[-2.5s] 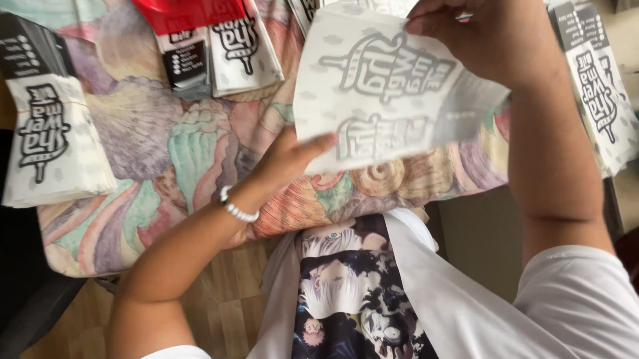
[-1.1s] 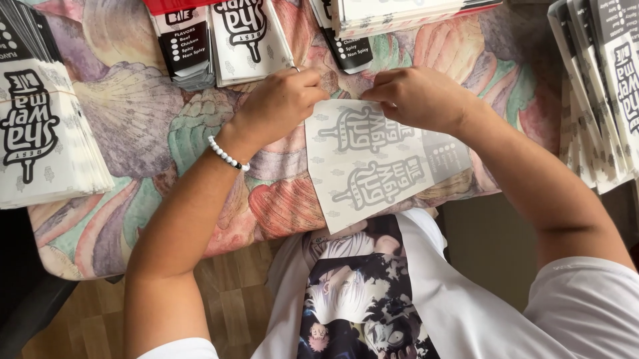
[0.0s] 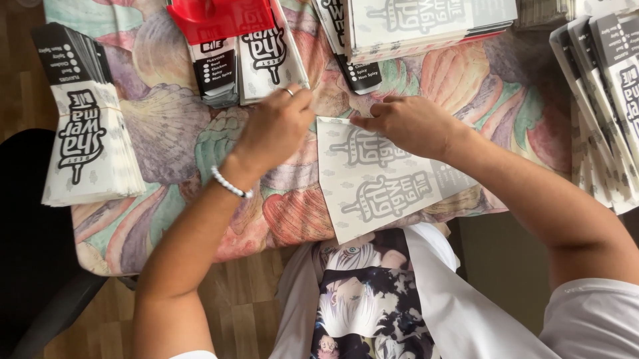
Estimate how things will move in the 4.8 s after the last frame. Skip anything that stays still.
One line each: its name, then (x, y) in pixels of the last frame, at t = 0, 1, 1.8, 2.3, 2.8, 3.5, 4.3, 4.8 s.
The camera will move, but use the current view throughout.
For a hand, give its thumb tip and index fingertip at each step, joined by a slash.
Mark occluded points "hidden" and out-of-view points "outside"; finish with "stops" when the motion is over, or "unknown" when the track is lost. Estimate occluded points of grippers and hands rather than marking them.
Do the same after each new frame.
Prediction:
printed shawarma paper wrapper: (389, 172) (404, 174) (398, 178) (398, 174) (397, 173) (391, 173) (383, 176) (386, 176)
left hand: (305, 115)/(310, 124) (344, 142)/(360, 119) (347, 139)/(375, 123) (350, 140)/(376, 125) (350, 145)/(378, 118) (339, 142)/(361, 123) (336, 142)/(357, 123) (348, 135)/(360, 124)
right hand: (381, 126)/(363, 124) (451, 123)/(431, 118) (449, 131)/(408, 119) (445, 131)/(425, 126) (469, 129)/(455, 116) (442, 138)/(443, 142) (417, 136)/(414, 137) (441, 140)/(444, 140)

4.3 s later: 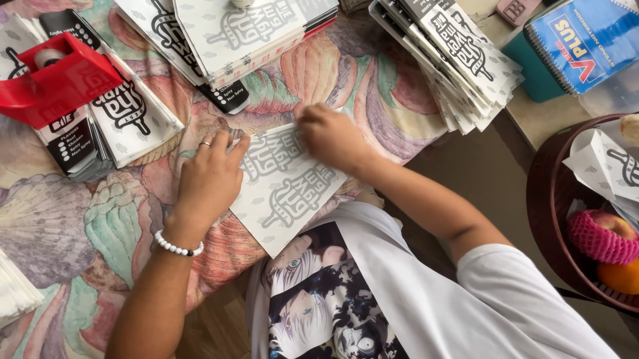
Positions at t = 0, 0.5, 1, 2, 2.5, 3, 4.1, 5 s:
printed shawarma paper wrapper: (290, 179) (292, 179) (302, 177) (323, 118) (305, 123) (295, 122) (308, 134) (310, 132)
left hand: (231, 167)/(243, 142) (239, 156)/(246, 142) (292, 147)/(284, 132) (177, 158)/(211, 122) (236, 135)/(233, 126) (229, 134)/(229, 131) (265, 176)/(268, 176) (257, 174)/(264, 178)
right hand: (303, 133)/(302, 134) (326, 128)/(329, 127) (342, 115)/(345, 89) (340, 79)/(350, 73) (288, 90)/(288, 89) (291, 172)/(291, 175) (290, 167)/(292, 167) (325, 150)/(327, 150)

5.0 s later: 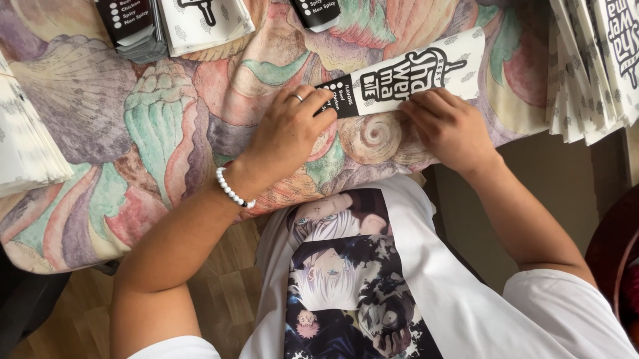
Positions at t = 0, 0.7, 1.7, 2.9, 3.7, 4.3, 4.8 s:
left hand: (323, 113)/(328, 120) (325, 114)/(329, 120) (327, 119)/(328, 121) (327, 116)/(329, 115) (331, 128)/(328, 124) (337, 127)/(335, 118) (321, 122)/(359, 115)
right hand: (406, 110)/(407, 109) (416, 109)/(414, 108) (368, 120)/(368, 115) (441, 104)/(439, 106) (348, 96)/(342, 87) (462, 44)/(454, 71) (414, 112)/(399, 106)

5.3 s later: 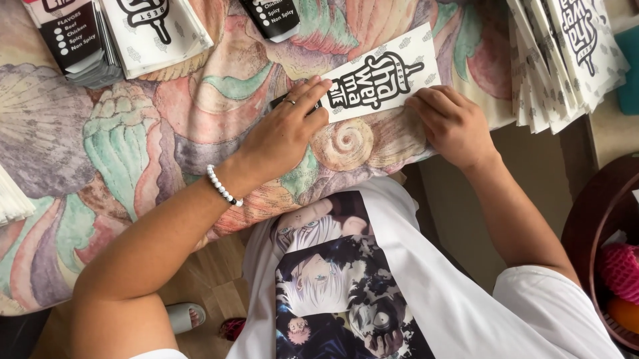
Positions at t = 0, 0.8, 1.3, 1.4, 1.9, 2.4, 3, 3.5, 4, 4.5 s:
printed shawarma paper wrapper: (364, 85) (360, 85) (363, 84) (363, 82) (364, 84) (365, 83) (381, 93) (611, 25) (572, 14) (572, 14)
left hand: (311, 117)/(317, 126) (322, 126)/(342, 94) (320, 132)/(366, 106) (309, 125)/(365, 105) (299, 124)/(325, 100) (335, 81)/(320, 64) (387, 92)/(369, 89) outside outside outside
right hand: (417, 103)/(414, 103) (357, 70)/(340, 68) (412, 88)/(395, 87) (414, 108)/(392, 102) (409, 103)/(403, 111) (421, 103)/(418, 108) (388, 97)/(402, 92) outside unknown

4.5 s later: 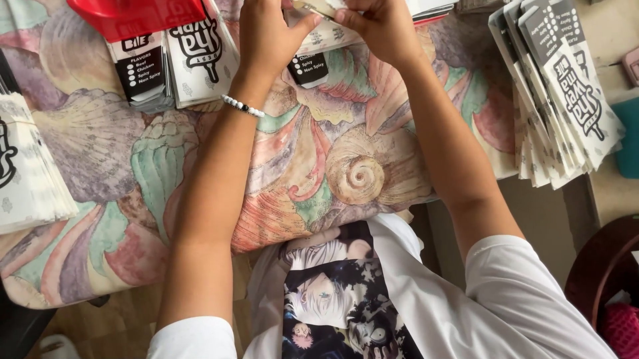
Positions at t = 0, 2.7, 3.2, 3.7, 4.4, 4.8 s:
printed shawarma paper wrapper: (334, 14) outside outside outside (345, 56) (344, 60)
small white-capped bottle: (319, 7) hidden outside hidden hidden hidden
left hand: (318, 19)/(293, 6) (234, 5)/outside unknown
right hand: (332, 15)/(341, 23) outside outside (422, 7)/outside (426, 41)/(436, 13) (415, 52)/(427, 11)

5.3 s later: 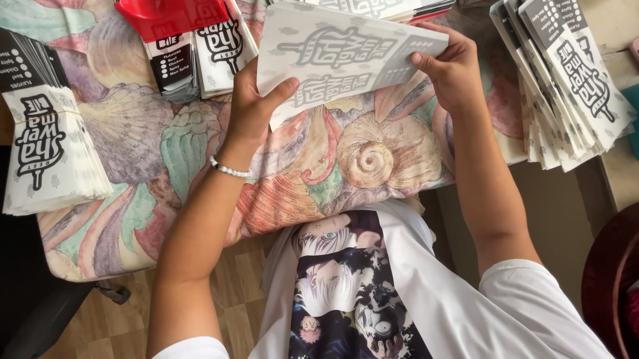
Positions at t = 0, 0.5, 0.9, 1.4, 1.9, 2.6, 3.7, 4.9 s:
printed shawarma paper wrapper: (344, 60) (343, 58) (346, 56) (350, 56) (351, 53) (351, 56) (376, 127) (366, 142)
left hand: (297, 81)/(292, 54) (294, 72)/(293, 60) (295, 73)/(295, 61) (302, 83)/(295, 59) (292, 71)/(293, 58) (294, 73)/(298, 67) (264, 143)/(261, 107) (299, 88)/(293, 102)
right hand: (412, 58)/(417, 29) (409, 58)/(412, 34) (406, 60)/(408, 41) (408, 60)/(407, 41) (408, 59)/(406, 48) (407, 59)/(411, 45) (376, 71)/(376, 68) (368, 92)/(352, 93)

